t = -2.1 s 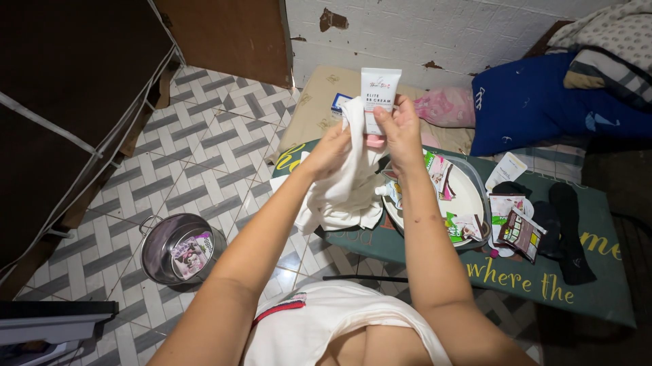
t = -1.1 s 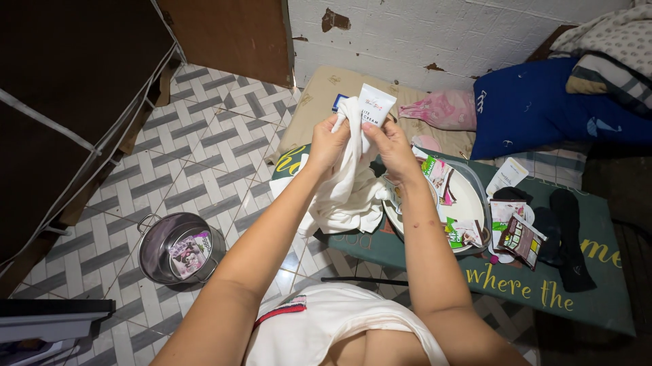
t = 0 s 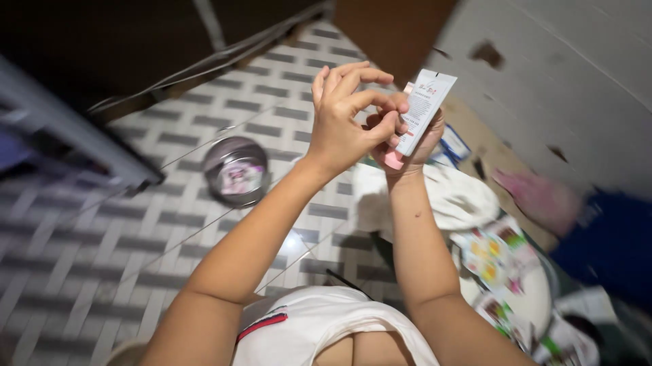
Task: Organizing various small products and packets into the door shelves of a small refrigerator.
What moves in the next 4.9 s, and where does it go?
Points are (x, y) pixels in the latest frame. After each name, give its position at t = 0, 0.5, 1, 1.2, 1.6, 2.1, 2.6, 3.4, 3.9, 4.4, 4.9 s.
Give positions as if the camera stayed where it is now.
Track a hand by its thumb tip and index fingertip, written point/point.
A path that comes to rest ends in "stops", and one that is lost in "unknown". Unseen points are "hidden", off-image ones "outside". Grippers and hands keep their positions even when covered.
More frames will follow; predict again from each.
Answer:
white cream tube with pink cap: (421, 116) (105, 119) outside outside outside outside outside (35, 96) hidden hidden hidden
left hand: (391, 117)/(391, 115) (82, 132)/(84, 127) outside outside outside outside outside (48, 117)/(56, 113) (49, 112)/(55, 104) (61, 132)/(71, 131) (112, 196)/(125, 197)
right hand: (437, 101)/(406, 112) (103, 106)/(80, 121) outside outside outside outside outside (38, 99)/(41, 92) (51, 112)/(48, 108) (50, 110)/(47, 102) (116, 187)/(118, 184)

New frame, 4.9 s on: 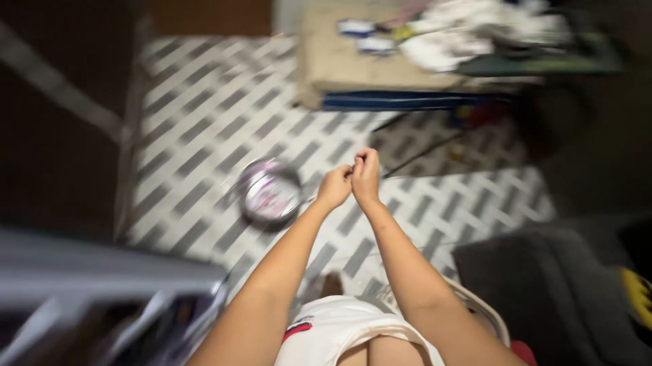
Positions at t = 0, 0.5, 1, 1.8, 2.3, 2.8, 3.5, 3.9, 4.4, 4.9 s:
white cloth: (453, 36) (453, 36) (483, 56) (491, 29) (482, 20) (463, 39) outside (489, 35) (478, 33) (482, 44)
llama-shaped spout pouch: hidden (534, 31) (534, 31) outside outside outside outside outside outside outside
left hand: (353, 174)/(354, 172) (478, 102)/(479, 100) (532, 39)/(531, 11) outside outside outside outside outside outside outside
right hand: (360, 157)/(360, 153) (498, 88)/(499, 85) (548, 55)/(557, 47) (533, 11)/(530, 3) outside outside outside outside outside outside

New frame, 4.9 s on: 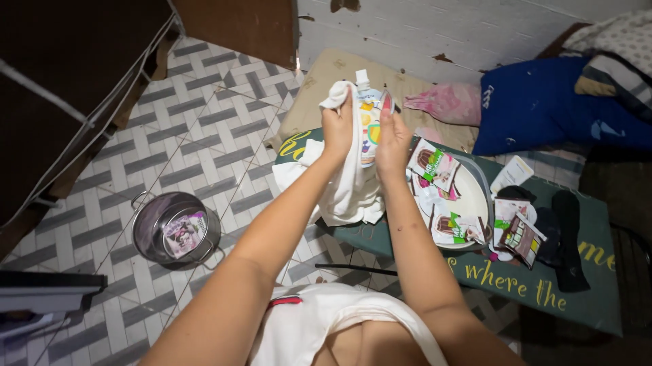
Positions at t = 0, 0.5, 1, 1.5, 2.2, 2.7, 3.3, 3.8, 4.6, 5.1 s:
white cloth: (344, 171) (334, 202) stops
llama-shaped spout pouch: (370, 122) (337, 106) outside outside outside outside outside outside outside outside
left hand: (351, 96)/(355, 94) (308, 128)/(309, 133) (36, 296)/(42, 275) outside outside outside outside outside outside outside
right hand: (387, 111)/(374, 112) (379, 86)/(353, 74) (24, 221)/(11, 223) outside outside outside outside outside outside outside

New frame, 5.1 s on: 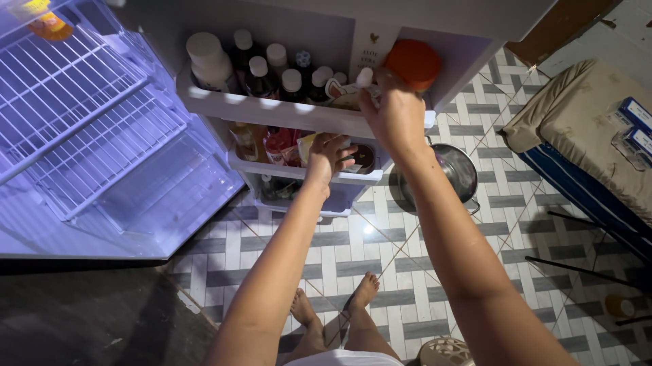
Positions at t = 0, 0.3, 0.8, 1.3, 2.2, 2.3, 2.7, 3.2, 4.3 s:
left hand: (339, 137)/(339, 133) (345, 134)/(343, 129) (354, 140)/(351, 131) (407, 141)/(424, 134) outside outside outside outside outside
right hand: (363, 93)/(374, 73) (370, 92)/(381, 63) (380, 110)/(383, 102) (433, 159)/(436, 145) outside outside outside outside outside

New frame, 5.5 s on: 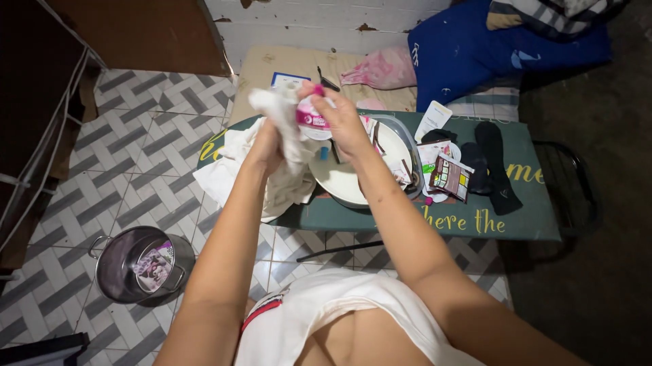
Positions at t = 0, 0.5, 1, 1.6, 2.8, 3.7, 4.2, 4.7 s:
white cloth: (270, 158) (250, 155) (262, 157) (275, 152) stops
round pink and white spout sachet: (315, 115) (315, 125) (346, 119) (461, 196) (446, 163) stops
round pink and white spout sachet: (436, 193) (436, 193) (436, 193) (436, 193) (436, 193) (438, 191) (443, 181) (443, 183)
round pink and white spout sachet: hidden hidden hidden hidden hidden (458, 167) (460, 112) (446, 145)
brown, white and green jelly powder packet: (450, 177) (450, 177) (450, 177) (450, 177) (511, 167) (503, 177) stops
brown, white and green jelly powder packet: (434, 159) (434, 159) (434, 159) (434, 159) (471, 161) hidden hidden hidden
left hand: (280, 106)/(296, 99) (307, 111)/(305, 102) (272, 92)/(270, 87) (386, 142)/(357, 118) (450, 169)/(462, 130) (449, 170)/(464, 152) (458, 116)/(457, 93) (442, 140)/(443, 129)
right hand: (314, 97)/(302, 86) (312, 95)/(297, 93) (359, 108)/(354, 108) (448, 163)/(450, 168) (497, 173)/(510, 166) (442, 190)/(452, 179) (447, 189)/(458, 178) (435, 194)/(452, 173)

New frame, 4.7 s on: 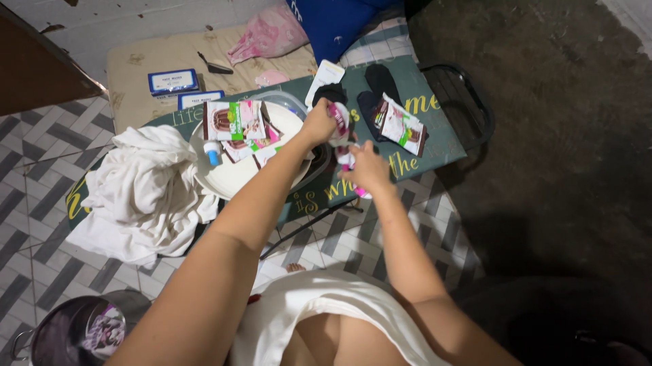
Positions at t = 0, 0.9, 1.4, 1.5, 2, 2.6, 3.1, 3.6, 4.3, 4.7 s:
white cloth: (143, 193) (169, 194) (100, 217) (127, 211) (117, 221) (147, 214) (134, 218) (127, 220) (147, 207) (149, 208)
round pink and white spout sachet: (347, 162) (343, 171) (340, 178) stops
round pink and white spout sachet: (339, 120) (284, 113) (162, 168) (152, 176) (124, 170) (134, 150) (140, 155) (123, 148) (168, 122) (125, 143)
left hand: (333, 117)/(331, 104) (165, 147)/(142, 135) outside (20, 159)/(77, 141) (64, 172)/(102, 149) (109, 151)/(121, 158) (117, 147)/(106, 135) (126, 165)/(111, 152) (121, 173)/(124, 164) (143, 163)/(139, 141)
right hand: (339, 179)/(351, 150) (294, 104)/(296, 103) (166, 158)/(162, 150) (151, 165)/(153, 160) (114, 157)/(115, 146) (133, 133)/(140, 141) (129, 163)/(132, 167) (112, 147)/(112, 156) (175, 96)/(165, 108) (153, 110)/(154, 108)

